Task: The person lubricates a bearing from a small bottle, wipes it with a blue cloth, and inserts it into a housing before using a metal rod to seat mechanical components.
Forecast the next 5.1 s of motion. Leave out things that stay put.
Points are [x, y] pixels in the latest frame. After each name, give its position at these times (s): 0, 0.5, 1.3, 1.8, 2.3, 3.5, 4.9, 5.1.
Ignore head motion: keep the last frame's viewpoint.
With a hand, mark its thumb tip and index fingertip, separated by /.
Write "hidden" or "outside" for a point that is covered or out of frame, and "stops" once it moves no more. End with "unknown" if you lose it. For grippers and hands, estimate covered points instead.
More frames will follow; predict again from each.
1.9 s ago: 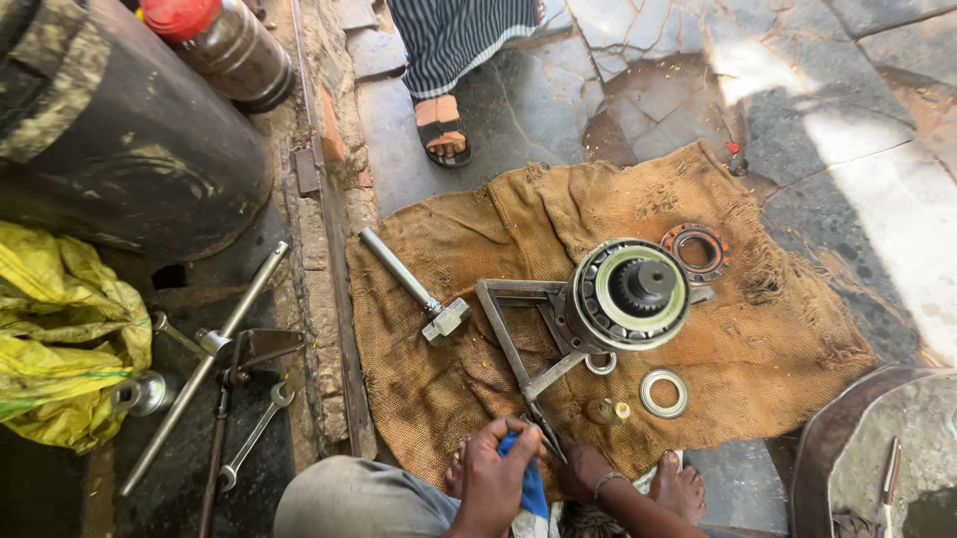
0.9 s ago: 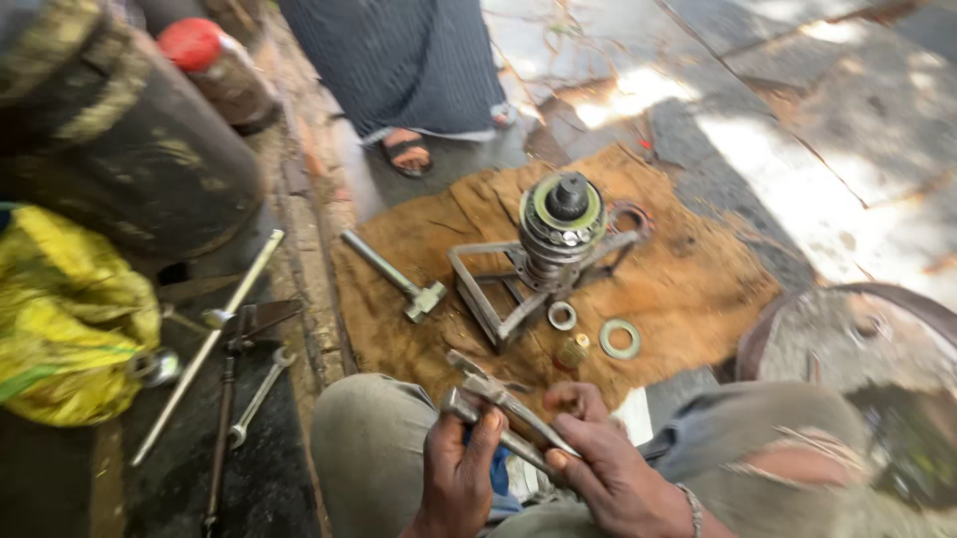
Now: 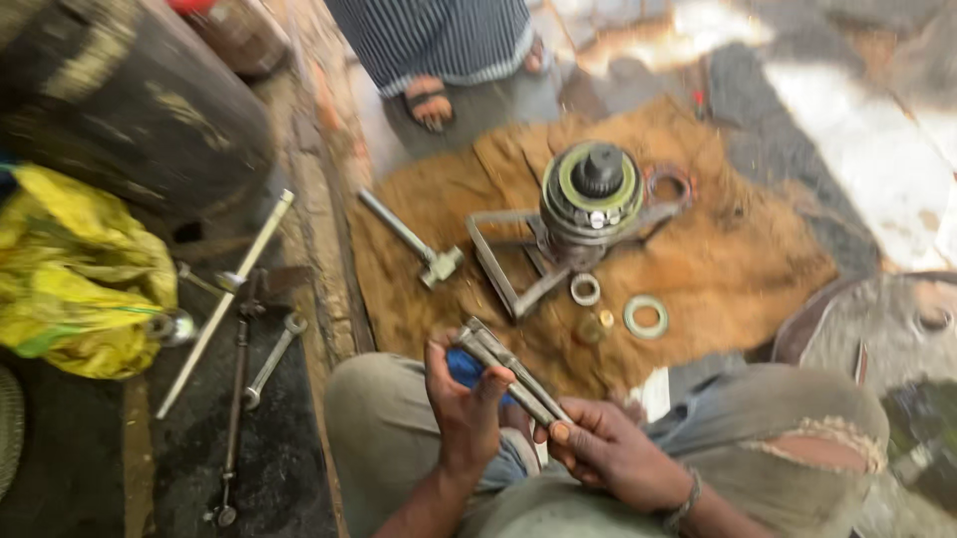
metal rod (punch): [516, 392] [529, 390] [654, 467] [691, 341] [525, 345] [664, 112] [740, 90] [643, 126]
metal pliers: [508, 365] [509, 377] [511, 394] [520, 405] hidden [566, 351] stops
blue cloth: [473, 371] [506, 383] [498, 386] [513, 374] [532, 359] [539, 284] stops
left hand: [502, 372]/[473, 343] [478, 345]/[511, 327] [488, 327]/[492, 341] [530, 351]/[514, 361] [553, 345]/[531, 307] [557, 238]/[543, 229] stops
right hand: [558, 429]/[544, 444] [557, 412]/[542, 434] [658, 469]/[637, 441] [696, 328]/[677, 332] [540, 375]/[531, 340] [630, 143]/[634, 137] [704, 130]/[706, 121] [628, 146]/[635, 141]

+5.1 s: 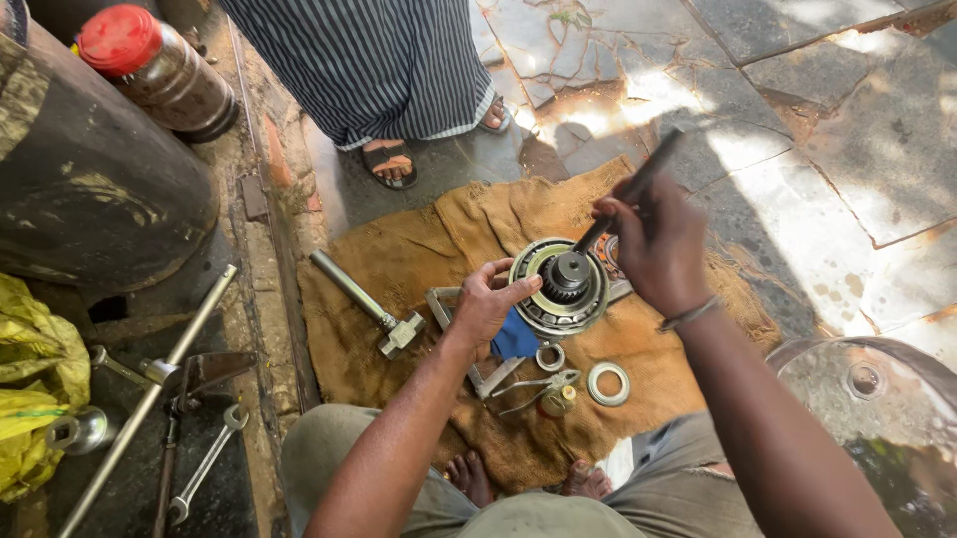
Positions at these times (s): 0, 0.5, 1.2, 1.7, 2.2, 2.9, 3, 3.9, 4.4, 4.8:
metal rod (punch): [628, 191] [704, 246] [702, 194] [670, 265] [646, 248] [704, 208] [678, 251] [637, 412] stops
blue cloth: [514, 336] [498, 332] [505, 345] [494, 347] [492, 351] [489, 348] [492, 354] [498, 396] stops
left hand: [533, 281]/[516, 264] [532, 283]/[510, 268] [532, 287]/[514, 272] [529, 283]/[515, 269] [532, 286]/[513, 272] [533, 286]/[505, 255] [533, 287]/[515, 253] [548, 361]/[489, 277] [558, 348]/[503, 266] [559, 349]/[504, 268]
right hand: [606, 196]/[614, 191] [650, 259]/[660, 241] [666, 202]/[667, 192] [634, 272]/[637, 264] [628, 243]/[638, 236] [674, 212]/[673, 215] [667, 245]/[665, 252] [631, 286]/[608, 276] [606, 273]/[585, 253] [612, 260]/[578, 250]

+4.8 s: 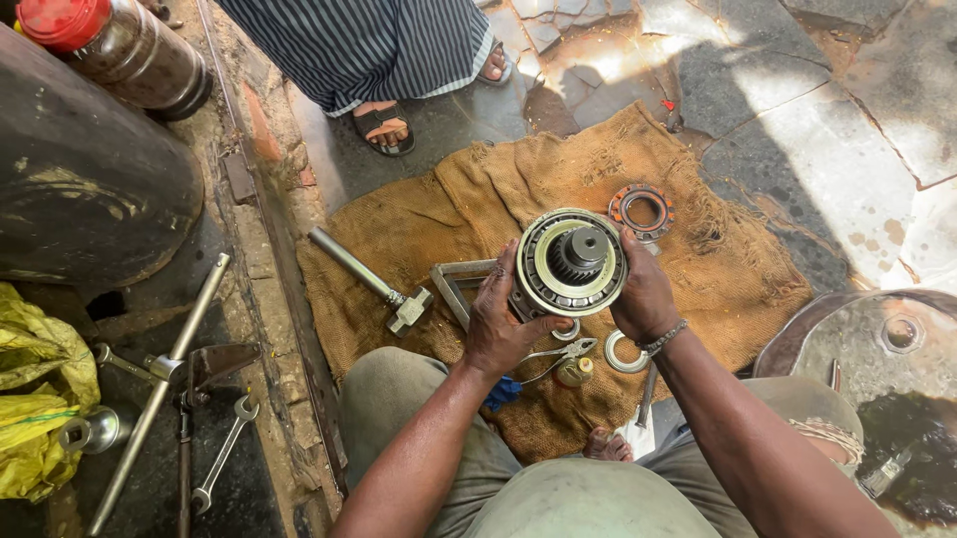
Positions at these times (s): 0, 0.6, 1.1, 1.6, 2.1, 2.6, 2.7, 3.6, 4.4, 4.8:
left hand: [570, 325]/[510, 242] [554, 321]/[503, 251] [530, 279]/[508, 239] [516, 272]/[505, 239] [525, 308]/[499, 253] [568, 323]/[508, 234] [568, 323]/[506, 235] [567, 325]/[509, 239] [536, 279]/[510, 245] [525, 254]/[517, 228]
right hand: [624, 228]/[587, 218] [606, 267]/[607, 231] [621, 196]/[567, 205] [647, 313]/[625, 279] [622, 245]/[605, 211] [603, 310]/[610, 222] [592, 316]/[609, 218] [584, 323]/[610, 224] [625, 202]/[613, 176] [611, 269]/[605, 231]

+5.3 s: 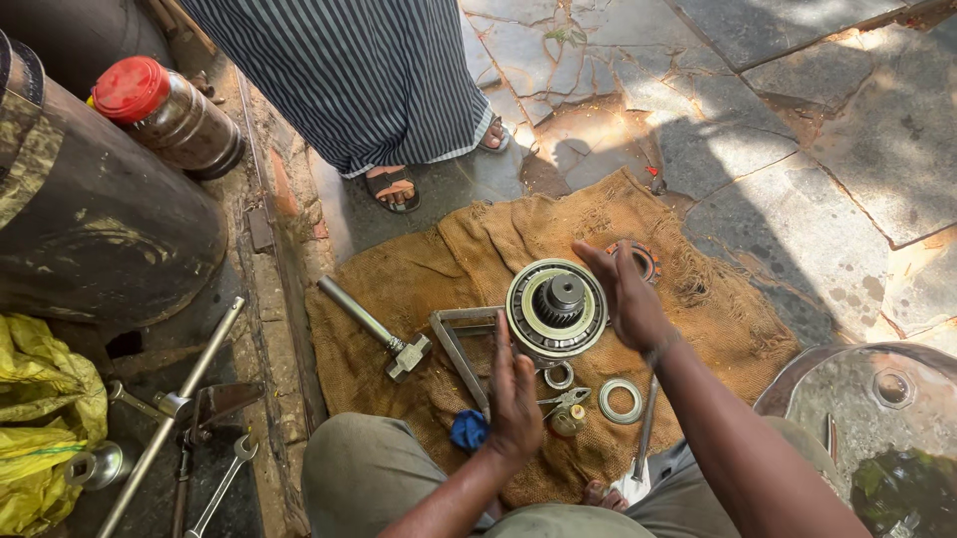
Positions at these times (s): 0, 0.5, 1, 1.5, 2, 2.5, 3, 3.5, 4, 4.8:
blue cloth: [471, 430] [471, 430] [471, 430] [471, 430] [471, 430] [471, 430] [471, 430] [538, 485] [555, 472] [455, 414]
round bearing housing with splined shaft: [556, 306] [552, 308] [551, 302] [562, 309] [555, 314] [556, 318] [556, 318] [556, 318] [556, 318] [556, 328]
left hand: [520, 356]/[498, 317] [483, 259]/[491, 239] [517, 316]/[500, 285] [489, 324]/[487, 288] [478, 276]/[498, 246] [510, 352]/[468, 298] [462, 422]/[451, 416] [480, 494]/[480, 489] [498, 408]/[504, 397] [510, 306]/[517, 277]
right hand: [627, 245]/[578, 246] [590, 416]/[589, 356] [602, 246]/[555, 254] [648, 292]/[600, 276] [634, 371]/[607, 334] [605, 335]/[614, 287] [619, 359]/[650, 319] [953, 511]/[858, 365] [686, 294]/[649, 272] [596, 341]/[594, 300]

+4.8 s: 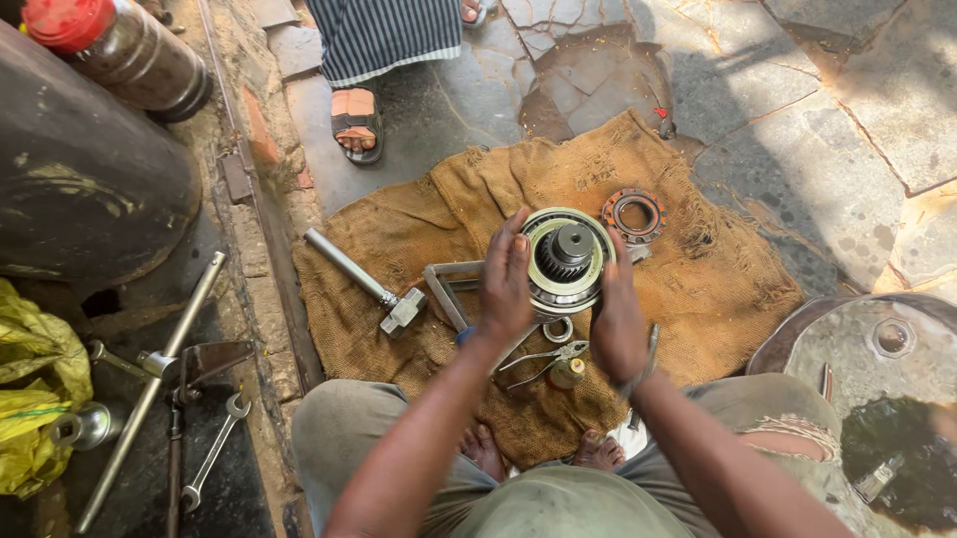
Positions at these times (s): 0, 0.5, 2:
left hand: [518, 240]/[524, 213] [521, 252]/[513, 225] [507, 255]/[507, 226]
right hand: [604, 272]/[602, 234] [600, 220]/[574, 209] [586, 352]/[604, 295]

